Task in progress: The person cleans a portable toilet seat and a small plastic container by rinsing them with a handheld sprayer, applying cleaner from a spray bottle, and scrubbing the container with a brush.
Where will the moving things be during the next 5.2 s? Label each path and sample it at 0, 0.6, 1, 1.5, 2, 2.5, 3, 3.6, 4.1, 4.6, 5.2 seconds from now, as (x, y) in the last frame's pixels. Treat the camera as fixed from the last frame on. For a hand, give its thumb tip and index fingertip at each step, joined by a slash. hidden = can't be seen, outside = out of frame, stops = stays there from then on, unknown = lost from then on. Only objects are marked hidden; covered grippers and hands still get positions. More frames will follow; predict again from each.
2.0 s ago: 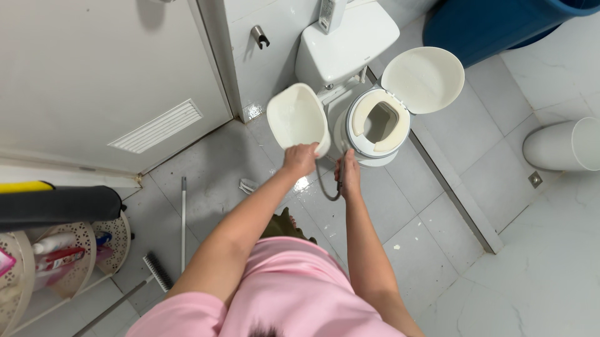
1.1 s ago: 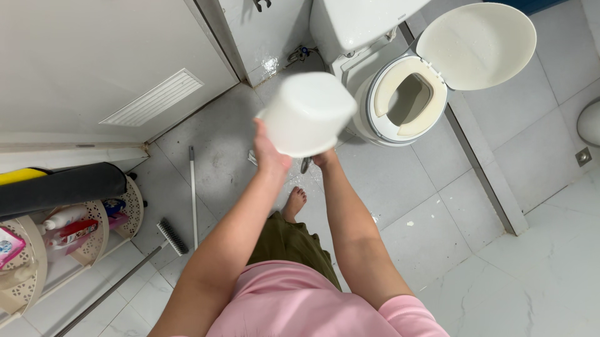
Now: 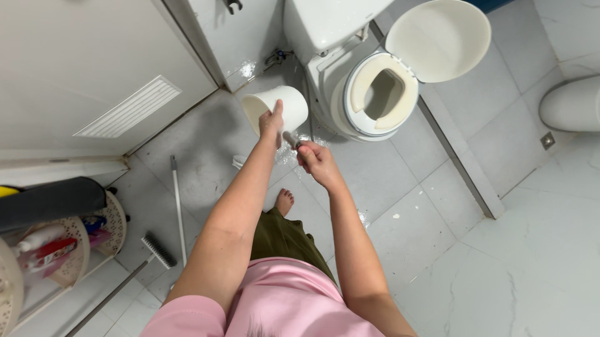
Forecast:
white plastic potty insert bowl: (277, 110) (300, 106) (242, 97) (240, 119) (261, 95) (296, 104) (329, 118) (354, 154) (375, 150) (385, 156) (419, 166)
chrome handheld bidet sprayer: (292, 142) (315, 114) (311, 26) outside outside stops
left hand: (280, 101)/(283, 112) (295, 100)/(295, 101) (253, 96)/(254, 95) (244, 111)/(245, 110) (233, 75)/(239, 86) (259, 110)/(270, 112) (329, 128)/(321, 117) (332, 144)/(332, 147) (349, 148)/(352, 146) (337, 147)/(348, 136) (345, 137)/(348, 135)
right hand: (301, 145)/(297, 156) (316, 123)/(313, 123) (295, 41)/(298, 30) outside (246, 27)/(265, 10) (315, 111)/(304, 106) (341, 139)/(336, 133) (361, 173)/(360, 166) (395, 168)/(393, 162) (408, 162)/(409, 156) (437, 171)/(444, 169)

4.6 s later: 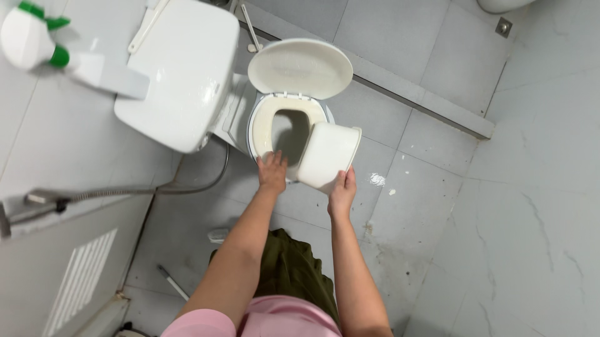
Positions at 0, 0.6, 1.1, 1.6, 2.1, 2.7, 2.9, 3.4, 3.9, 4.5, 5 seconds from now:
white plastic potty insert bowl: (329, 156) (366, 152) (337, 161) (308, 141) (306, 143) (291, 133) stops
left hand: (278, 178)/(284, 158) (275, 172)/(278, 165) (288, 113)/(290, 97) (294, 112)/(300, 96) (292, 118)/(298, 101) (292, 92)/(298, 80) (291, 115)/(297, 97) (274, 167)/(282, 158) (289, 116)/(284, 119) (294, 80)/(287, 88) (301, 77)/(287, 87)
right hand: (342, 172)/(343, 160) (373, 171)/(382, 161) (346, 162)/(357, 152) (283, 150)/(296, 133) (279, 161)/(280, 149) (284, 171)/(284, 154) (301, 156)/(301, 153) (347, 122)/(345, 120) (337, 89)/(351, 80) (318, 78)/(318, 76) (325, 84)/(324, 79)

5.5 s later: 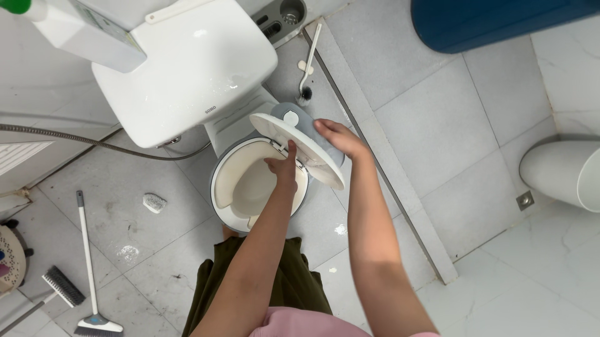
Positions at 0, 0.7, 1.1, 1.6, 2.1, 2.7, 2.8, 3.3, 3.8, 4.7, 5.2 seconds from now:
white plastic potty insert bowl: (253, 187) (253, 187) (253, 187) (249, 170) (278, 143) hidden hidden hidden hidden hidden hidden
white and grey portable potty toilet: (272, 172) (271, 170) (273, 173) (279, 163) (323, 119) (386, 165) (392, 175) (400, 178) (391, 177) (394, 187) (399, 196)
left hand: (293, 141)/(266, 161) (291, 143)/(266, 159) (296, 147)/(268, 160) (299, 150)/(289, 152) (301, 150)/(334, 154) (359, 205)/(387, 224) (381, 226)/(392, 233) (379, 249)/(392, 222) (348, 202)/(379, 210) (343, 210)/(383, 222) (345, 210)/(384, 224)
right hand: (315, 124)/(317, 122) (310, 116)/(310, 122) (314, 137)/(314, 132) (304, 155)/(307, 157) (329, 211)/(343, 198) (351, 293)/(368, 307) (355, 311)/(381, 332) outside (402, 314)/(393, 323) (426, 329)/(401, 330) (426, 336)/outside

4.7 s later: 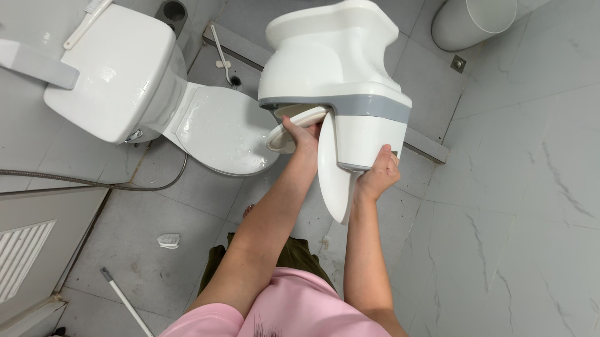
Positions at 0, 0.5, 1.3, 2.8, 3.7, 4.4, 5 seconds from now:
white and grey portable potty toilet: (335, 96) (344, 100) (344, 99) (370, 170) (414, 163) (410, 130) (358, 99)
left hand: (284, 118)/(324, 111) (284, 116)/(326, 112) (280, 113)/(314, 106) (328, 151)/(323, 143) (396, 165)/(401, 148) (405, 130)/(390, 129) (359, 107)/(352, 123)
right hand: (387, 148)/(371, 163) (389, 152)/(375, 168) (383, 152)/(372, 171) (437, 184)/(420, 190) (435, 159)/(421, 170) (397, 146)/(417, 137) (368, 134)/(367, 114)

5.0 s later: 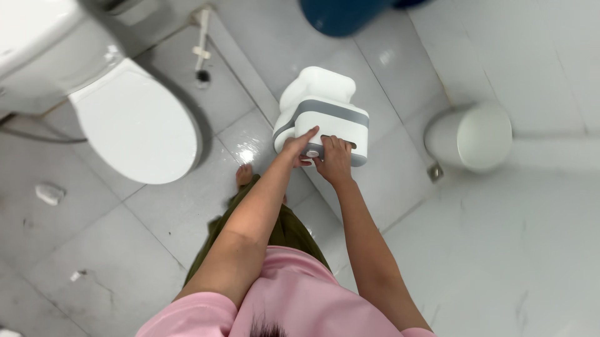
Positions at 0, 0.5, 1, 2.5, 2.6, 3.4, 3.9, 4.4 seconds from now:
white and grey portable potty toilet: (321, 121) (227, 122) (144, 132) outside outside outside outside outside
left hand: (318, 129)/(308, 142) (238, 131)/(240, 140) (130, 137)/(169, 139) outside outside outside outside outside
right hand: (315, 159)/(322, 140) (252, 165)/(244, 137) (165, 159)/(136, 137) outside outside outside outside outside

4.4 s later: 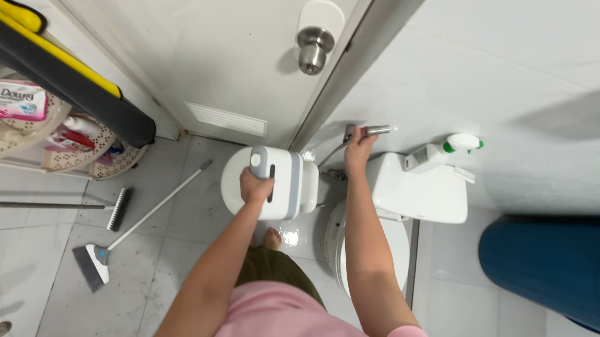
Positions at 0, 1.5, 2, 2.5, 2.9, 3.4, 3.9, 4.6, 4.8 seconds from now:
chrome handheld bidet sprayer: (368, 132) (355, 312) (348, 321) (343, 308) (354, 299) (365, 296) (379, 322) (357, 327) outside
white and grey portable potty toilet: (269, 183) (341, 244) (338, 247) (335, 242) (331, 234) (334, 234) (336, 241) (346, 257) (352, 268)
left hand: (272, 181)/(251, 169) (341, 244)/(326, 216) (333, 244)/(317, 217) (330, 240)/(313, 214) (328, 232)/(310, 207) (330, 232)/(312, 206) (334, 239)/(317, 213) (344, 254)/(330, 226) (352, 265)/(343, 236)
right hand: (356, 130)/(365, 129) (347, 308)/(350, 303) (341, 316)/(344, 313) (339, 305)/(340, 298) (348, 294)/(350, 287) (357, 292)/(361, 285) (369, 317)/(371, 313) (350, 321)/(347, 315) outside/(360, 336)

